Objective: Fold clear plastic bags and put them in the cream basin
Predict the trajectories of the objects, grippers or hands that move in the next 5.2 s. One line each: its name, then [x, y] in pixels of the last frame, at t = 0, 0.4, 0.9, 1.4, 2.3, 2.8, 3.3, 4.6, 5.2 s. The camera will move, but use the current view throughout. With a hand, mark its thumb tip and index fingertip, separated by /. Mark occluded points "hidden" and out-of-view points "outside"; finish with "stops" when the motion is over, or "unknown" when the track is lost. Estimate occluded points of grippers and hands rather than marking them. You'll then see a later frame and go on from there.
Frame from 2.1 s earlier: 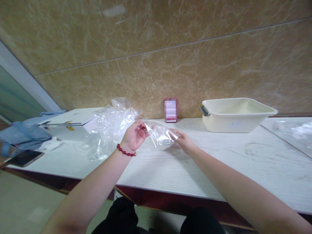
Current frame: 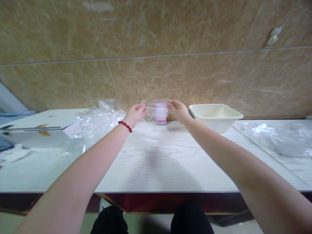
clear plastic bag: [156, 114] [160, 119] [160, 116] [161, 117] [160, 134] [161, 146] [168, 149] stops
left hand: [146, 106]/[146, 106] [155, 111]/[156, 112] [150, 108]/[150, 110] [150, 105]/[151, 107] [150, 142]/[154, 142] [151, 158]/[156, 157] [164, 153]/[166, 147] [167, 139]/[167, 135] [168, 143]/[167, 143]
right hand: [168, 104]/[167, 105] [168, 111]/[169, 112] [170, 116]/[171, 114] [173, 111]/[172, 109] [173, 134]/[171, 135] [175, 146]/[174, 148] [182, 135]/[181, 133] [178, 138]/[176, 133] [173, 150]/[172, 140]

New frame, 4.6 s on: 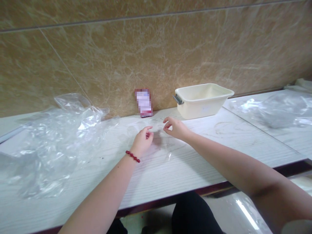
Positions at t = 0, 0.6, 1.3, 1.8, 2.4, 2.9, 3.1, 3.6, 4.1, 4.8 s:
clear plastic bag: [156, 144] [156, 146] [155, 146] [154, 146] [154, 146] [153, 146] [153, 146] [151, 146] [148, 146] [147, 146]
left hand: [154, 133]/[153, 128] [156, 137]/[155, 137] [155, 139]/[154, 135] [152, 140]/[153, 137] [150, 141]/[150, 141] [156, 141]/[159, 134] [154, 141]/[155, 135] [146, 142]/[145, 133] [121, 137]/[115, 142] [127, 134]/[122, 131]
right hand: [165, 129]/[163, 123] [162, 144]/[159, 132] [162, 140]/[159, 136] [163, 137]/[159, 134] [163, 138]/[158, 134] [163, 138]/[158, 134] [163, 139]/[158, 134] [164, 139]/[159, 133] [164, 135]/[161, 130] [172, 156]/[169, 155]

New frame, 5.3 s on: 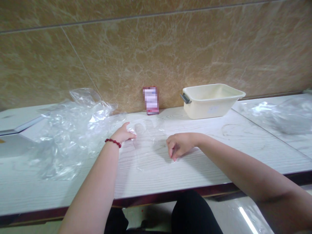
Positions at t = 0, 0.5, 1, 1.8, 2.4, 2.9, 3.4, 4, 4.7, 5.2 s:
clear plastic bag: [152, 144] [146, 143] [143, 143] stops
left hand: [137, 136]/[130, 123] [134, 133]/[128, 122] [135, 132]/[131, 120] [142, 135]/[140, 117] [143, 137]/[143, 118] [137, 129]/[137, 128] [138, 138]/[138, 131] [138, 141]/[139, 132] stops
right hand: [175, 161]/[171, 159] [156, 137]/[151, 138] [142, 140]/[137, 139] [146, 132]/[144, 121] [146, 134]/[143, 123] [150, 130]/[147, 131] [151, 133]/[147, 134] [152, 132]/[149, 133] [152, 131]/[148, 133] [147, 133]/[145, 131]

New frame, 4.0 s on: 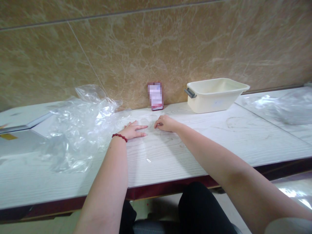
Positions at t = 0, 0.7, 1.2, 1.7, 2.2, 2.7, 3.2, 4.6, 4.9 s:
clear plastic bag: [151, 138] [150, 139] [150, 139] [150, 138] [150, 138] [150, 138] [151, 136] [166, 149] [170, 156]
left hand: [146, 135]/[145, 127] [146, 134]/[146, 128] [145, 135]/[146, 128] [145, 136]/[144, 128] [143, 137]/[143, 128] [140, 129]/[141, 125] [141, 125]/[140, 127] [161, 171]/[163, 154] [156, 167]/[157, 167]
right hand: [158, 126]/[155, 128] [159, 126]/[154, 128] [154, 128]/[151, 126] [156, 128]/[156, 124] [158, 127]/[157, 124] [157, 125]/[157, 123] [159, 112]/[158, 113] [187, 162]/[183, 163] [208, 205]/[187, 168]

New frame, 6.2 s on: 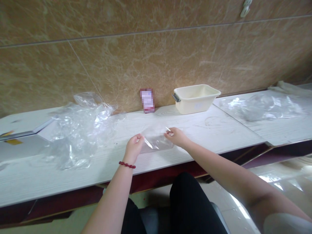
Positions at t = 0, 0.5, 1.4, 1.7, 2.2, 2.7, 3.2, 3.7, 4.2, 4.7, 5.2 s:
left hand: [144, 137]/[144, 138] [144, 133]/[144, 134] [145, 140]/[143, 143] [146, 141]/[145, 142] [143, 138]/[142, 139] [145, 135]/[143, 133] [146, 134]/[146, 131] [157, 142]/[157, 136] [159, 146]/[160, 138] [160, 147]/[164, 140] [162, 149]/[166, 141]
right hand: [165, 134]/[166, 136] [163, 131]/[165, 132] [168, 132]/[169, 127] [170, 131]/[170, 127] [170, 131]/[169, 127] [171, 131]/[168, 128] [169, 131]/[166, 128] [168, 131]/[166, 128] [170, 131]/[168, 127] [171, 128]/[169, 125] [171, 126]/[168, 124]

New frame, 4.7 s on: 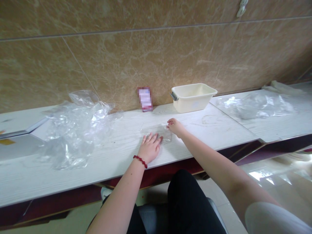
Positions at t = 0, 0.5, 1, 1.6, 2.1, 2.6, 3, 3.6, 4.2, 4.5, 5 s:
clear plastic bag: [156, 135] [156, 135] [154, 136] [154, 134] [155, 134] [156, 135] [157, 135] [158, 136] [156, 130] [143, 136] [139, 142]
left hand: [158, 146]/[162, 138] [160, 147]/[164, 139] [160, 147]/[163, 143] [158, 143]/[157, 137] [159, 133]/[154, 127] [154, 141]/[148, 128] unknown
right hand: [169, 127]/[167, 123] [169, 124]/[166, 123] [156, 134]/[152, 130] [157, 134]/[156, 126] [158, 135]/[156, 127] [164, 141]/[162, 128] [172, 144]/[168, 138] [169, 141]/[171, 141] [169, 114]/[162, 114] [154, 116]/[145, 126] [150, 133]/[146, 132]

